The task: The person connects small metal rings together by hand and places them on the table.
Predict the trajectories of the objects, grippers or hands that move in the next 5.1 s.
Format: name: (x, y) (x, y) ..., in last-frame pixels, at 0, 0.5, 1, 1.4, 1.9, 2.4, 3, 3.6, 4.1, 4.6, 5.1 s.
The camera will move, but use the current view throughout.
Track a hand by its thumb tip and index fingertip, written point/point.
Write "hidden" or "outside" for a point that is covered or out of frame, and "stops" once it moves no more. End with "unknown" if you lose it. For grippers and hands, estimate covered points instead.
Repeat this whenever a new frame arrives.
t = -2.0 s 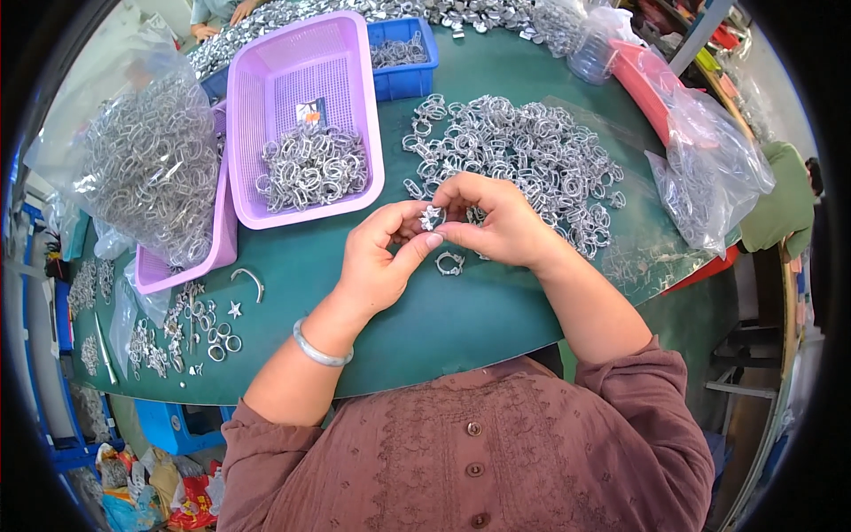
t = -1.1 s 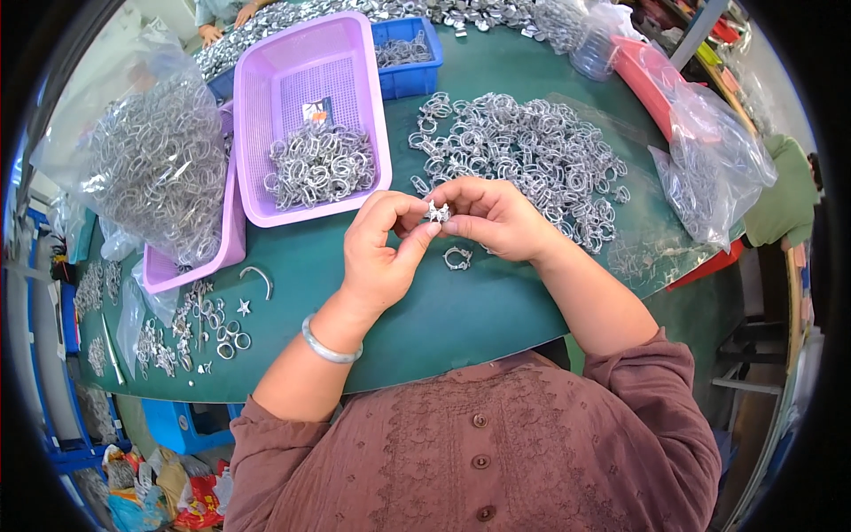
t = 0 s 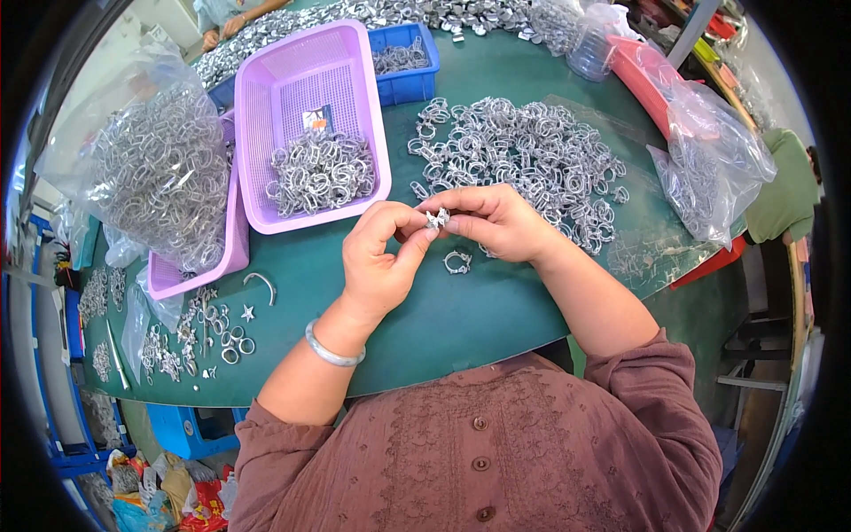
left hand: (428, 232)/(423, 224) (428, 230)/(420, 221) (427, 228)/(417, 218) (425, 227)/(417, 214) (429, 232)/(418, 214) (431, 230)/(420, 214) (427, 228)/(417, 199) (422, 224)/(420, 193) (420, 223)/(418, 188) (422, 222)/(423, 197) (412, 211)/(431, 221)
right hand: (448, 222)/(425, 205) (448, 223)/(426, 203) (447, 222)/(428, 201) (447, 221)/(430, 201) (448, 221)/(430, 199) (451, 225)/(431, 183) (452, 220)/(437, 172) (458, 215)/(440, 169) (460, 209)/(441, 174) (457, 206)/(442, 177) (454, 208)/(441, 187)

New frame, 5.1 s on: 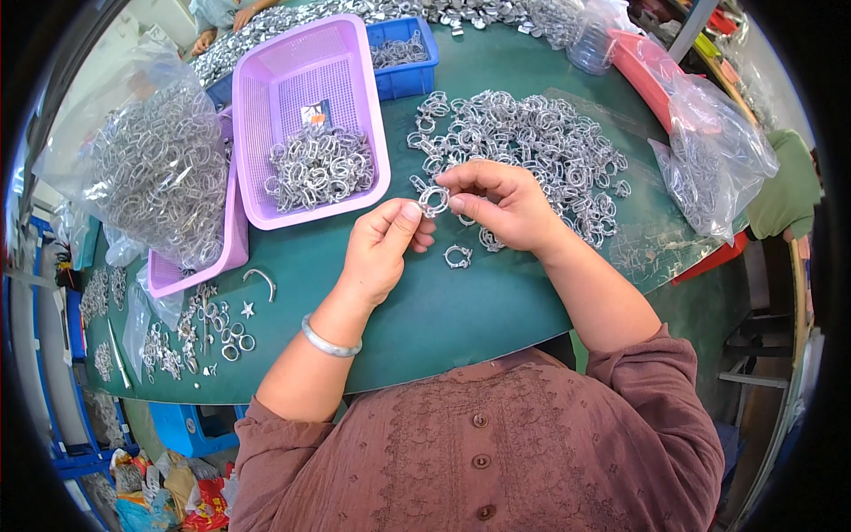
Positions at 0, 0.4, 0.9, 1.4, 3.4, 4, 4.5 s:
left hand: (412, 205)/(431, 214) (408, 202)/(431, 221) (406, 199)/(430, 222) (406, 198)/(430, 223) (425, 218)/(427, 198) (431, 223)/(433, 207) (425, 218)/(431, 203)
right hand: (454, 201)/(441, 180) (455, 204)/(440, 189) (456, 200)/(438, 188) (455, 202)/(440, 192) (451, 209)/(448, 206) (451, 218)/(449, 213) (444, 228)/(436, 213)

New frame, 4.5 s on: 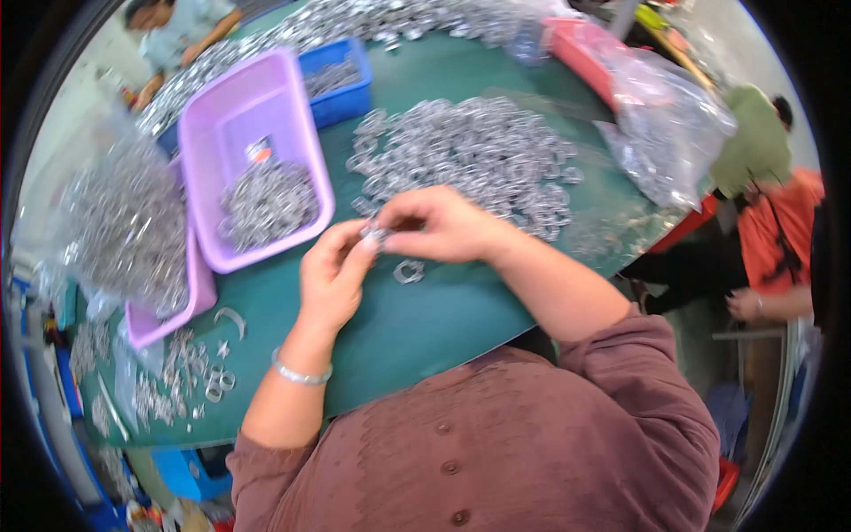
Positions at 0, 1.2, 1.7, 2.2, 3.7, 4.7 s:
silver ring with star ornament: hidden hidden (410, 210) (378, 228) stops
left hand: (369, 240)/(374, 225) (379, 250)/(381, 234) (389, 255)/(379, 217) (376, 244)/(371, 210) (367, 242)/(371, 222) (369, 241)/(372, 216)
right hand: (388, 248)/(380, 234) (478, 195)/(466, 177) (422, 218)/(420, 206) (385, 245)/(379, 209) (392, 237)/(389, 222) (395, 235)/(390, 221)

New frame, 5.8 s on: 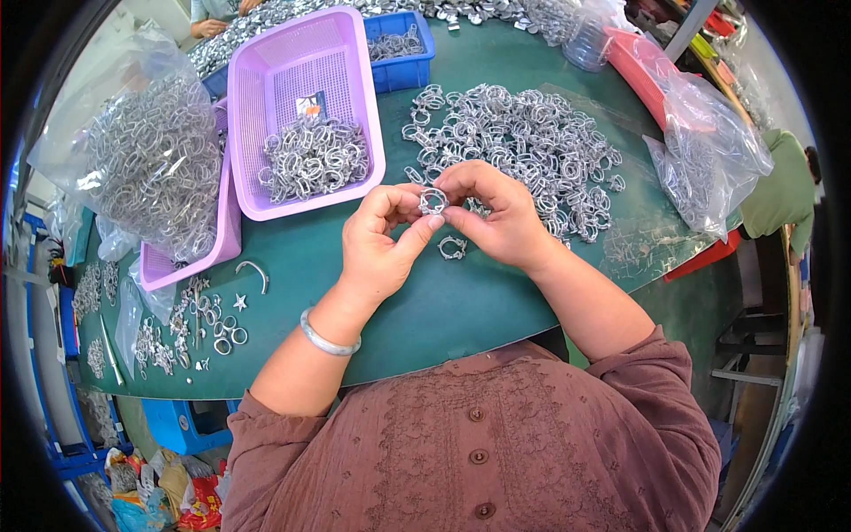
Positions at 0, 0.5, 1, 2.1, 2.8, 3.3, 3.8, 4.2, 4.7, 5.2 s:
left hand: (436, 218)/(421, 200) (429, 215)/(421, 192) (430, 219)/(420, 194) (427, 213)/(417, 191) (424, 211)/(421, 186) (416, 208)/(422, 193) (428, 217)/(426, 186) (424, 213)/(424, 186) (427, 214)/(424, 188) (434, 222)/(429, 198)
right hand: (446, 210)/(445, 190) (454, 203)/(452, 173) (455, 204)/(451, 166) (458, 199)/(450, 177) (453, 201)/(449, 187) (458, 187)/(449, 183) (458, 185)/(449, 185) (461, 182)/(447, 183) (461, 187)/(446, 184) (460, 196)/(448, 188)

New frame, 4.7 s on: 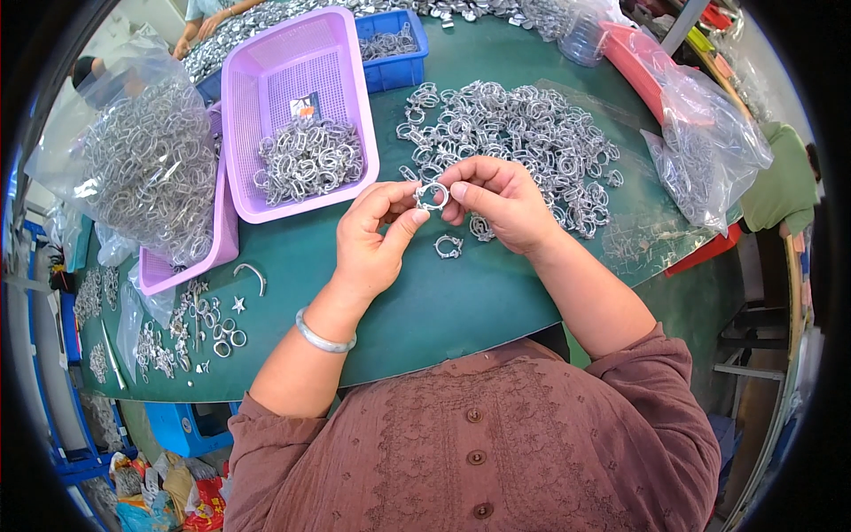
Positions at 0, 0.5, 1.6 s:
right hand: (456, 186)/(441, 182) (455, 195)/(442, 186) (428, 4)/(430, 1)

